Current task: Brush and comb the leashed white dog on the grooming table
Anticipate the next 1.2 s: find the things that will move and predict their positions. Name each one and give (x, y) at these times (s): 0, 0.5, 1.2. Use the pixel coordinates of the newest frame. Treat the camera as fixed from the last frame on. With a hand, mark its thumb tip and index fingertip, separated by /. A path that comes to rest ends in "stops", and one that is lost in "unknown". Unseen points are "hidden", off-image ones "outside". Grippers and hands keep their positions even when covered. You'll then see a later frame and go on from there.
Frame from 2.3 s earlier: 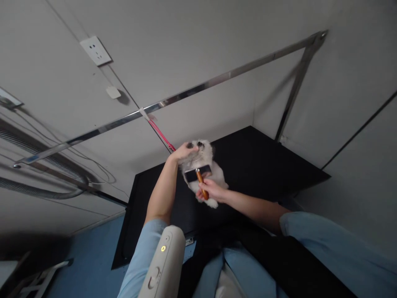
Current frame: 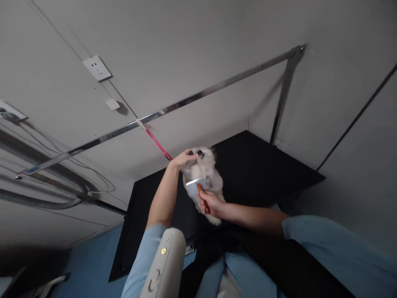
slicker brush with orange handle: (200, 190) (200, 170) (197, 169)
left hand: (199, 155)/(198, 154) (194, 151)/(193, 152) (190, 152)/(187, 158)
right hand: (196, 185)/(199, 192) (199, 180)/(199, 184) (197, 177)/(197, 182)

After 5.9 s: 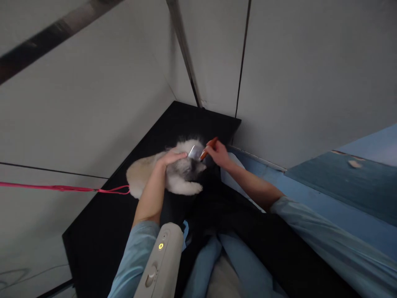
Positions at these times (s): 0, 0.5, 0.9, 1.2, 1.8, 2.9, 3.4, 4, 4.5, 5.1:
slicker brush with orange handle: (202, 151) (202, 156) (192, 169) (201, 161) (205, 150) hidden (184, 183) (187, 192) (189, 164) (185, 165)
small white dog: (167, 171) (168, 171) (165, 172) (165, 172) (166, 171) hidden (160, 189) (159, 189) (160, 186) (161, 186)
left hand: (189, 156)/(188, 152) (195, 148)/(192, 150) (193, 143)/(192, 150) (193, 147)/(191, 147) (187, 167)/(184, 162) unknown
right hand: (206, 149)/(208, 149) (205, 151)/(207, 149) (200, 157)/(202, 157) (206, 154)/(207, 153) (207, 146)/(208, 146) unknown

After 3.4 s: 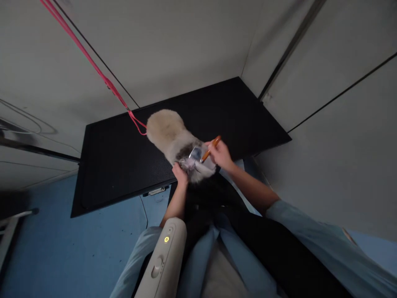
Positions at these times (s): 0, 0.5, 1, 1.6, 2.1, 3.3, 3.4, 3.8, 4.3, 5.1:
slicker brush with orange handle: (204, 154) (201, 163) (220, 142) (216, 140) (217, 127) (225, 120) (208, 151) (210, 120) (205, 134) (211, 134)
small white dog: (178, 145) (177, 144) (180, 143) (180, 143) (182, 138) stops
left hand: (178, 161)/(182, 166) (186, 159)/(189, 168) (185, 159)/(186, 168) (195, 161)/(193, 161) (196, 151)/(195, 151) (200, 156)/(198, 154) (201, 156)/(199, 154) (203, 157)/(197, 153) (202, 156)/(194, 150) (198, 149)/(197, 157)
right hand: (212, 145)/(212, 145) (212, 147)/(212, 147) (219, 144)/(218, 143) (216, 138)/(216, 138) (219, 125)/(220, 125) (219, 126)/(220, 123) (212, 129)/(214, 127) (207, 122)/(209, 121) (205, 127)/(208, 125) (217, 127)/(218, 123)

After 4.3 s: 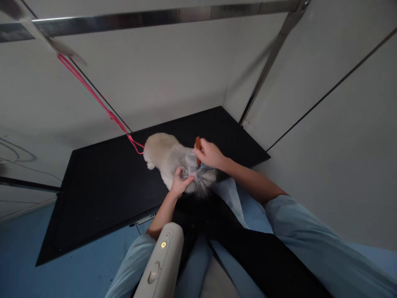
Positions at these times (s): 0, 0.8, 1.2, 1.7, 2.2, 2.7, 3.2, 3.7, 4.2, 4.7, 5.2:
slicker brush with orange handle: (196, 157) (202, 157) (215, 148) (202, 156) (200, 162) (207, 142) (197, 145) (193, 159) (202, 163) (217, 148) (207, 150)
left hand: (194, 177)/(186, 172) (190, 170)/(189, 178) (188, 168)/(189, 176) (185, 168)/(188, 176) (191, 173)/(188, 173) (193, 174)/(190, 173) (194, 175)/(192, 173) (195, 174)/(189, 171) (191, 169)/(189, 172) (187, 166)/(187, 171) (191, 171)/(189, 173)
right hand: (196, 151)/(198, 149) (206, 151)/(207, 147) (211, 155)/(212, 151) (210, 153)/(210, 150) (207, 153)/(208, 151) (203, 147)/(204, 145) (196, 147)/(198, 145) (194, 151)/(197, 149) (208, 156)/(209, 153) (213, 157)/(215, 153) (210, 151)/(211, 150)

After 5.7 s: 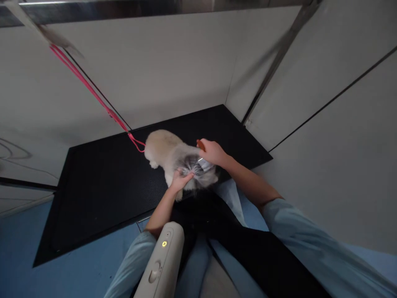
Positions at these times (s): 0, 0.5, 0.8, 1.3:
slicker brush with orange handle: (203, 160) (206, 178) (207, 189) (199, 167)
left hand: (196, 173)/(191, 171) (174, 173)/(177, 173) (187, 173)/(188, 175) (192, 185)/(187, 184)
right hand: (200, 148)/(199, 145) (193, 168)/(192, 163) (204, 175)/(202, 173) (202, 166)/(204, 165)

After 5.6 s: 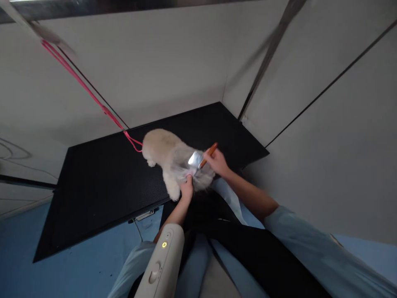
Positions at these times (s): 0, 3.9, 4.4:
slicker brush with orange handle: (202, 158) hidden (184, 114)
small white dog: (174, 159) hidden (164, 155)
left hand: (189, 173)/(189, 173) (129, 138)/(131, 138) (168, 123)/(163, 126)

